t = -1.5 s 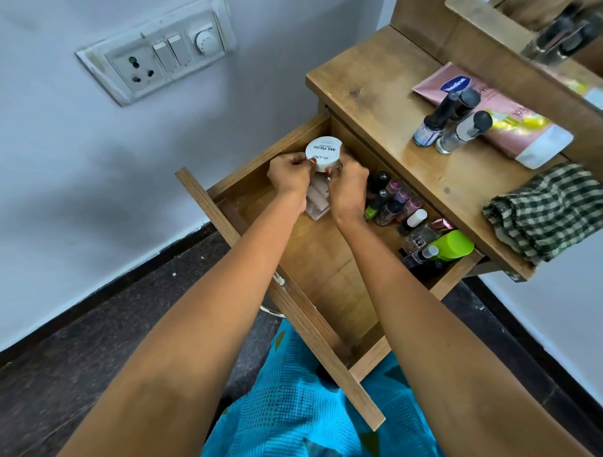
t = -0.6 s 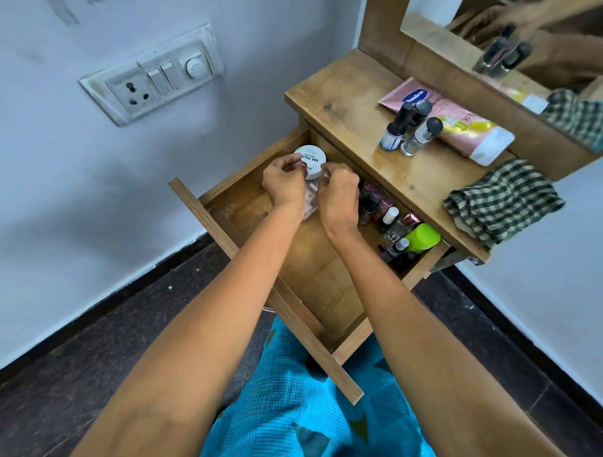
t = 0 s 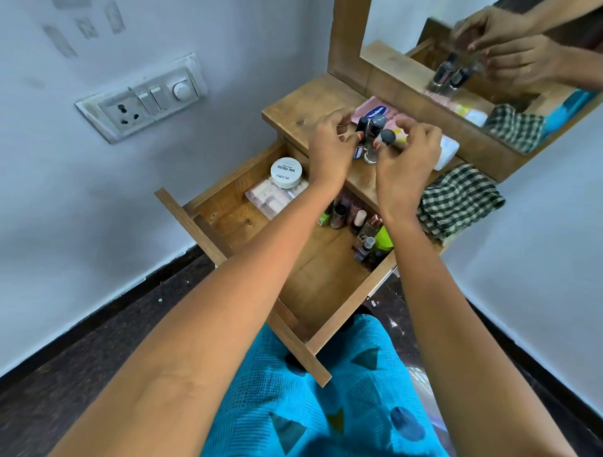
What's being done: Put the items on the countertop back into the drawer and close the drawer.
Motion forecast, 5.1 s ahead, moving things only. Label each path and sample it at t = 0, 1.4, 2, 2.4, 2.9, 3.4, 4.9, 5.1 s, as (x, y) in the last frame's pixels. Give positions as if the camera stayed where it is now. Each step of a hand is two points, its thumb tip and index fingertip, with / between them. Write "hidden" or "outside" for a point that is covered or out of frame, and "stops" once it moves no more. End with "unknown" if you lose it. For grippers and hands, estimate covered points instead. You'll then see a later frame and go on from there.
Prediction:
black-capped nail polish bottle with blue-white label: (360, 139) (327, 212) (326, 220) (325, 220) (308, 209) (314, 204) stops
silver nail polish bottle with black cap: (379, 146) (348, 213) (343, 221) (344, 221) (342, 223) hidden (349, 229) (349, 229)
left hand: (354, 135)/(349, 111) (324, 203)/(328, 191) (324, 219)/(327, 208) (324, 219)/(327, 209) (303, 205)/(307, 197) (306, 200)/(314, 189) (351, 105)/(346, 105) (367, 111)/(353, 111)
right hand: (380, 143)/(396, 122) (351, 209)/(351, 190) (355, 225)/(350, 217) (353, 226)/(351, 214) (353, 231)/(349, 215) (350, 247)/(347, 229) (370, 128)/(370, 108) (372, 129)/(367, 108)

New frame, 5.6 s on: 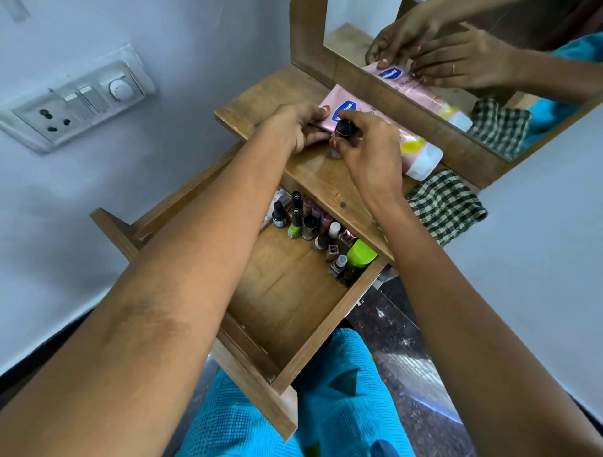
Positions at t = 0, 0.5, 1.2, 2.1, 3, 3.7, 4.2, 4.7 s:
silver nail polish bottle with black cap: (321, 242) (321, 242) (321, 242) (321, 242) (321, 242) (320, 242) (314, 236) (311, 234)
clear glass bottle with dark cap: (341, 138) (330, 153) (276, 242) (317, 230) (309, 234) (328, 230) (328, 236) (324, 240)
pink Vaseline lotion tube: (384, 132) (315, 145) (259, 250) (267, 286) (267, 289) (256, 293) stops
left hand: (326, 117)/(324, 120) (274, 137)/(272, 138) (214, 227)/(213, 224) (230, 257)/(220, 245) (230, 260)/(221, 243) (317, 256)/(316, 233) (310, 244)/(312, 225) (306, 238)/(305, 221)
right hand: (334, 135)/(337, 108) (325, 145)/(335, 115) (271, 245)/(273, 217) (317, 234)/(315, 209) (310, 233)/(307, 210) (327, 227)/(327, 203) (327, 239)/(328, 216) (322, 244)/(323, 222)

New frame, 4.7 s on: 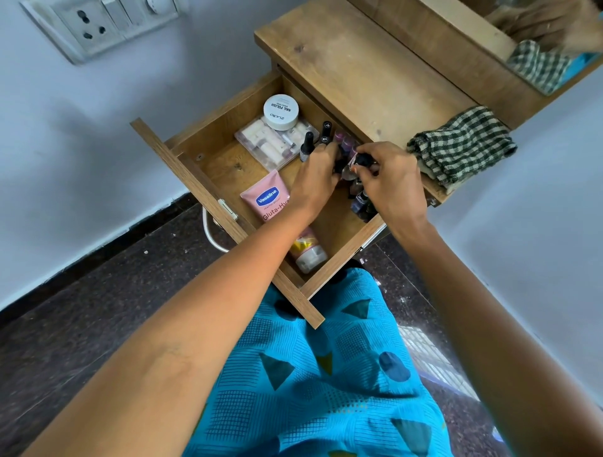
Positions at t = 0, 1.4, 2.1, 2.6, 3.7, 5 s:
clear glass bottle with dark cap: (356, 167) (346, 179) (346, 181) (350, 184) stops
pink Vaseline lotion tube: (282, 219) (282, 219) (282, 219) (288, 223) (285, 231) (282, 227)
wooden drawer: (270, 191) (270, 191) (270, 191) (270, 191) (270, 191) (283, 192)
left hand: (335, 168)/(336, 152) (333, 189)/(344, 184) (330, 195)/(339, 191) (272, 176)/(264, 177) (259, 183)/(246, 178) (205, 241)/(215, 232)
right hand: (356, 167)/(358, 146) (364, 195)/(354, 179) (361, 190)/(351, 180) (298, 214)/(302, 203) (287, 221)/(296, 212) (225, 281)/(226, 274)

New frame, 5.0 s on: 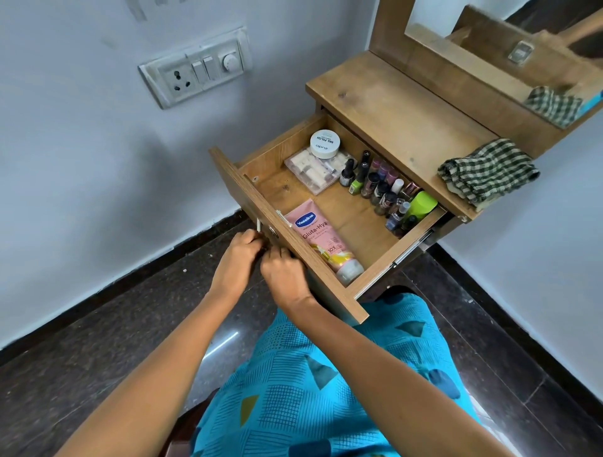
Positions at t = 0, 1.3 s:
wooden drawer: (326, 209) (380, 168)
left hand: (257, 249)/(265, 243) (338, 181)/(343, 178)
right hand: (270, 287)/(273, 280) (357, 205)/(352, 211)

